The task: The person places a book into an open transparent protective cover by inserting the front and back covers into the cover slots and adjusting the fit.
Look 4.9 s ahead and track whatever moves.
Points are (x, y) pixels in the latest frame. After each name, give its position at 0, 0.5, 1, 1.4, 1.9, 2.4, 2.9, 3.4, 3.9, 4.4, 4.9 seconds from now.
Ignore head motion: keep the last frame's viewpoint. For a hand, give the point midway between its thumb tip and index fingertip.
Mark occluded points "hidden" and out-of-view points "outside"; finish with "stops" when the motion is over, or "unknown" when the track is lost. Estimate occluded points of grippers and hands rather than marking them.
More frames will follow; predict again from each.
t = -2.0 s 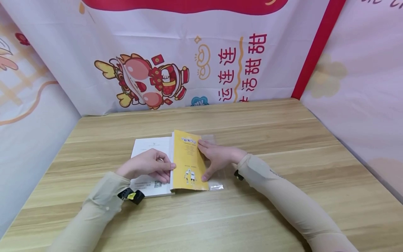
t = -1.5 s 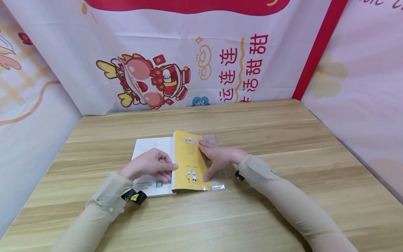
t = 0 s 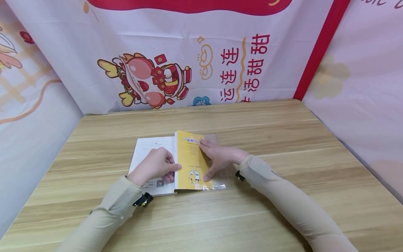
left hand: (175, 169) (175, 167) (173, 161) (174, 161) (174, 161) (174, 161) (173, 155) stops

